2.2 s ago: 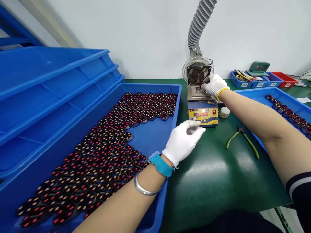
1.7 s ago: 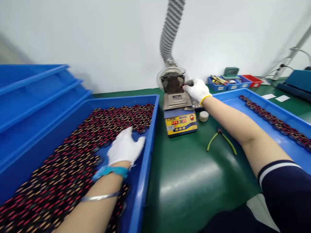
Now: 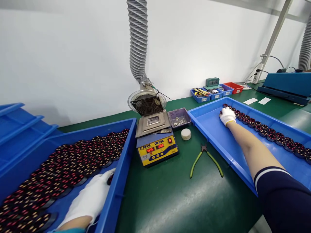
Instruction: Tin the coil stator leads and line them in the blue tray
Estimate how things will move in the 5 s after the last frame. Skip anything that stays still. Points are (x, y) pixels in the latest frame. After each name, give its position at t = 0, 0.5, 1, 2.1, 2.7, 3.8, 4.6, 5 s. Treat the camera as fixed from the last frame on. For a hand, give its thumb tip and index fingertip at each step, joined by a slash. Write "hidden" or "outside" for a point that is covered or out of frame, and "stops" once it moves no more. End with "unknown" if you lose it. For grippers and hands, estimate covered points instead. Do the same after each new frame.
black coil stator with red and copper windings: (110, 179) (106, 168) (145, 184) (139, 175) (148, 178) (147, 188) (146, 174) (144, 172)
left hand: (118, 175)/(117, 168) (103, 161)/(114, 163) (139, 177)/(150, 172) (145, 180)/(138, 172) (152, 193)/(137, 175) (139, 192)/(131, 211) (156, 194)/(153, 188) (106, 185)/(114, 186)
right hand: (220, 114)/(222, 111) (212, 111)/(216, 104) (142, 198)/(142, 178) (154, 176)/(153, 165) (154, 177)/(145, 172) (149, 182)/(146, 177) (146, 174)/(143, 167) (144, 177)/(143, 167)

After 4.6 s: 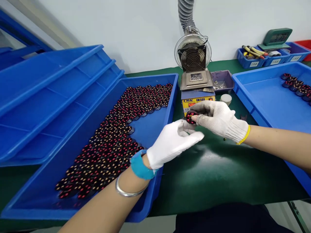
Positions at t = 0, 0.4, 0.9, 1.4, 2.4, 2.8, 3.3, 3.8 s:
black coil stator with red and copper windings: (191, 117) (190, 116) (192, 116) (203, 84) (195, 62) (191, 63) (183, 108) (199, 60)
left hand: (201, 135)/(196, 131) (167, 111)/(170, 115) (189, 120)/(185, 128) (207, 144)/(204, 145) (203, 148)/(200, 144) (200, 132)/(198, 126) (183, 114)/(184, 113) (191, 118)/(192, 121)
right hand: (192, 117)/(188, 111) (190, 119)/(189, 111) (192, 119)/(189, 110) (202, 87)/(199, 81) (195, 69)/(195, 63) (189, 66)/(191, 60) (181, 112)/(178, 107) (197, 64)/(199, 62)

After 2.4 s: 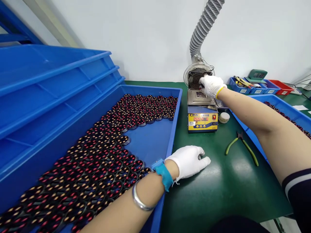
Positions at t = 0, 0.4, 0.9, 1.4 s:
black coil stator with red and copper windings: (202, 84) (200, 85) (195, 121) (206, 83)
left hand: (211, 160)/(205, 157) (210, 144)/(205, 139) (198, 127)/(195, 126) (204, 131)/(201, 134)
right hand: (202, 90)/(201, 84) (199, 86)/(200, 82) (193, 125)/(188, 120) (205, 86)/(205, 85)

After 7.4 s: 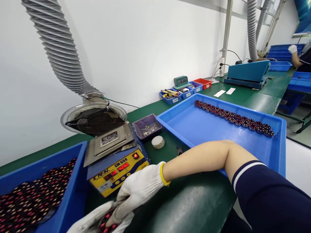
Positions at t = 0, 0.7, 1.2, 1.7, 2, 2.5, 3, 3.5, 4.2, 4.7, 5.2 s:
black coil stator with red and copper windings: (108, 223) (102, 224) (111, 222) (119, 208) (119, 202) (112, 208) (114, 193) (108, 203) (104, 204) (104, 128) (106, 132)
right hand: outside/(128, 216) (112, 229)/(115, 213) (113, 207)/(125, 200) (127, 206)/(113, 203) (122, 206)/(112, 202) (117, 208)/(116, 200) (114, 194)/(115, 190) (105, 205)/(107, 198) (109, 203)/(110, 193) (102, 132)/(106, 125) (107, 137)/(110, 130)

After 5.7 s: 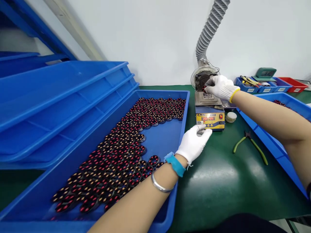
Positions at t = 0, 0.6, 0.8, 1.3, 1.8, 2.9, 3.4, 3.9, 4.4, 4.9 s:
black coil stator with red and copper windings: (206, 89) (204, 120) (207, 115) (213, 92) (213, 91) (271, 108) (263, 107) hidden hidden hidden
black coil stator with red and copper windings: hidden hidden hidden hidden hidden hidden hidden (164, 129) (167, 124) (219, 138)
left hand: (212, 131)/(208, 127) (209, 126)/(206, 128) (211, 126)/(208, 129) (214, 129)/(211, 133) (213, 130)/(211, 134) unknown
right hand: (206, 90)/(207, 88) (202, 120)/(201, 121) (205, 114)/(203, 111) (213, 92)/(214, 91) (213, 91)/(215, 90) (267, 108)/(271, 107) (258, 108)/(261, 107) (258, 109)/(263, 106) (252, 102)/(253, 99) (213, 144)/(210, 135)

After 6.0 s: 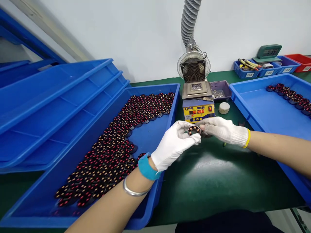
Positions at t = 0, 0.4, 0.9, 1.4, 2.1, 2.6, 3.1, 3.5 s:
black coil stator with red and copper windings: (194, 131) (193, 132) (197, 136) (199, 127) (198, 128) (198, 131) (198, 126) (198, 126)
left hand: (200, 137)/(192, 128) (199, 136)/(191, 126) (197, 140)/(195, 121) (197, 139)/(190, 145) (196, 135)/(193, 142) (194, 133)/(190, 143) (189, 131)/(190, 137) (196, 130)/(192, 140)
right hand: (199, 127)/(194, 128) (201, 130)/(206, 135) (200, 139)/(194, 130) (203, 132)/(197, 124) (200, 131)/(196, 124) (199, 133)/(195, 126) (199, 128)/(196, 121) (198, 130)/(196, 122)

